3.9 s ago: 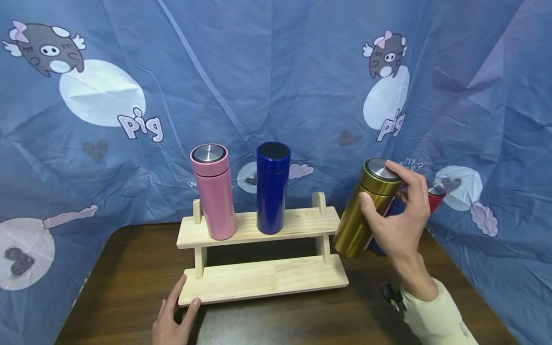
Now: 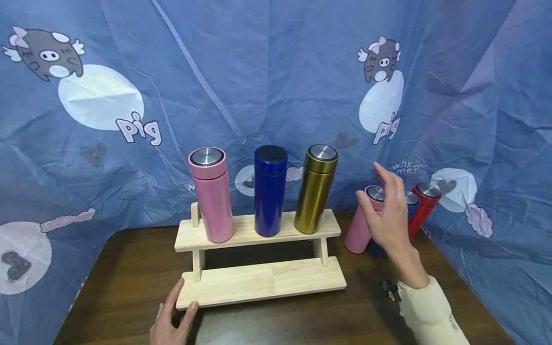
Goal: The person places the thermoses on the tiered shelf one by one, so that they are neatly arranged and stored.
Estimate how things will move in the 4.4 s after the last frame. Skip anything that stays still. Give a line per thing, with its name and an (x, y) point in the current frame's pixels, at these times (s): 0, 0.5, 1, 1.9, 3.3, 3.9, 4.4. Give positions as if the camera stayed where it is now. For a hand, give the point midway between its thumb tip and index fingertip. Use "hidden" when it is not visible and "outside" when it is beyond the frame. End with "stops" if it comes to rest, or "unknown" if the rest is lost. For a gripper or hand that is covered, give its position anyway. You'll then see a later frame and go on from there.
pink thermos: (362, 222) (362, 222) (362, 222) (362, 222) (366, 225) (373, 225) (372, 229)
right hand: (359, 178) (396, 183) (395, 185) (363, 194) (360, 202) (369, 201) (369, 203)

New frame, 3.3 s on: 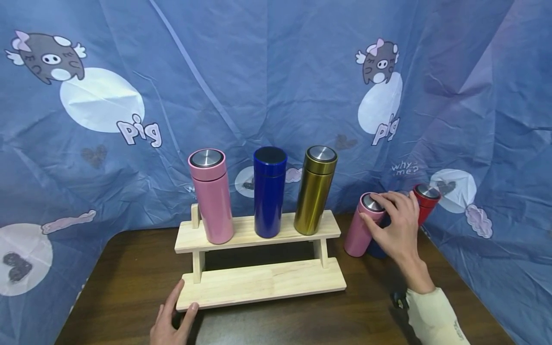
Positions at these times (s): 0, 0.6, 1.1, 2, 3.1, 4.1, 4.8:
pink thermos: (363, 225) (369, 225) (365, 228) (318, 244) (256, 255) (217, 258) (209, 259)
right hand: (360, 203) (368, 202) (368, 203) (317, 216) (247, 227) (207, 232) (198, 237)

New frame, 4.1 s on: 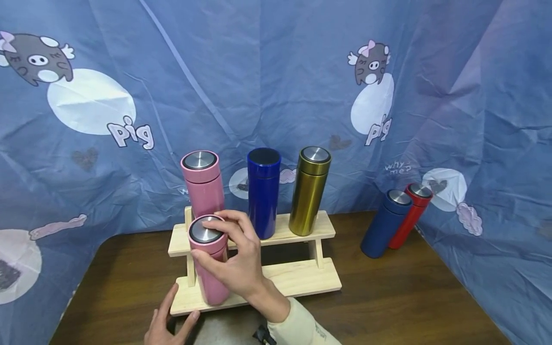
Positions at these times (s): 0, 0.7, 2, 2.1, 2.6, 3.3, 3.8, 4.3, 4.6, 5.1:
right hand: (201, 234) (191, 239) (199, 242) (201, 242) (227, 235) (281, 219) (320, 208) (343, 205) (355, 201) (371, 195)

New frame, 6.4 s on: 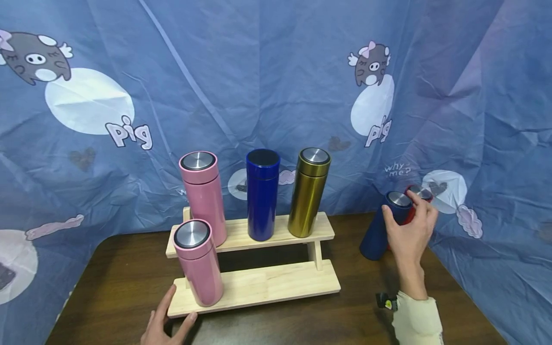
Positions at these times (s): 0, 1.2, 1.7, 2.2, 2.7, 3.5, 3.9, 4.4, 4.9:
matte navy thermos with silver lid: (381, 226) (381, 226) (380, 223) (382, 218) (372, 229) (336, 240) (320, 243) (292, 249) (275, 254)
right hand: (388, 198) (382, 202) (384, 198) (389, 195) (379, 201) (341, 213) (322, 216) (293, 226) (274, 235)

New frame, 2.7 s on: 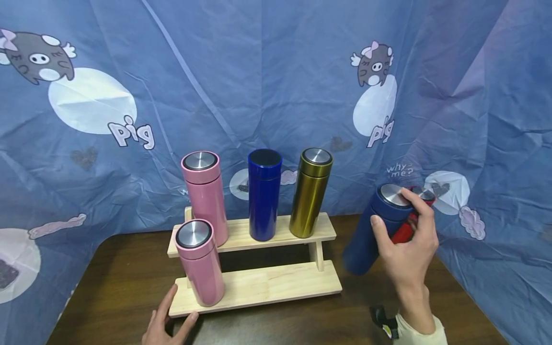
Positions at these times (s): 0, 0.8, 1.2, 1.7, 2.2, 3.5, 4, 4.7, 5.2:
matte navy thermos with silver lid: (375, 230) (338, 241) (322, 244) (294, 250) (276, 255) (267, 258) stops
right hand: (381, 202) (343, 214) (324, 216) (294, 227) (276, 235) (267, 234) (273, 233) (321, 210) (354, 197)

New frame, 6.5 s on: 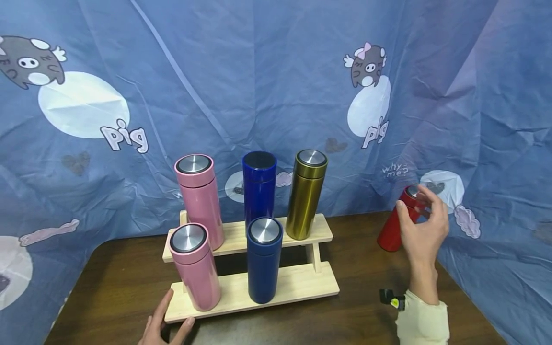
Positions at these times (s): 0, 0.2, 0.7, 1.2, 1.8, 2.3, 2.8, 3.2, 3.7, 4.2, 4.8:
red thermos: (399, 220) (399, 220) (399, 220) (399, 220) (400, 220) (401, 224) (401, 224) (398, 221) (390, 223) (376, 233) (357, 244)
right hand: (400, 193) (401, 194) (402, 197) (402, 200) (402, 202) (407, 206) (409, 204) (411, 196) (406, 195) (392, 205) (367, 217)

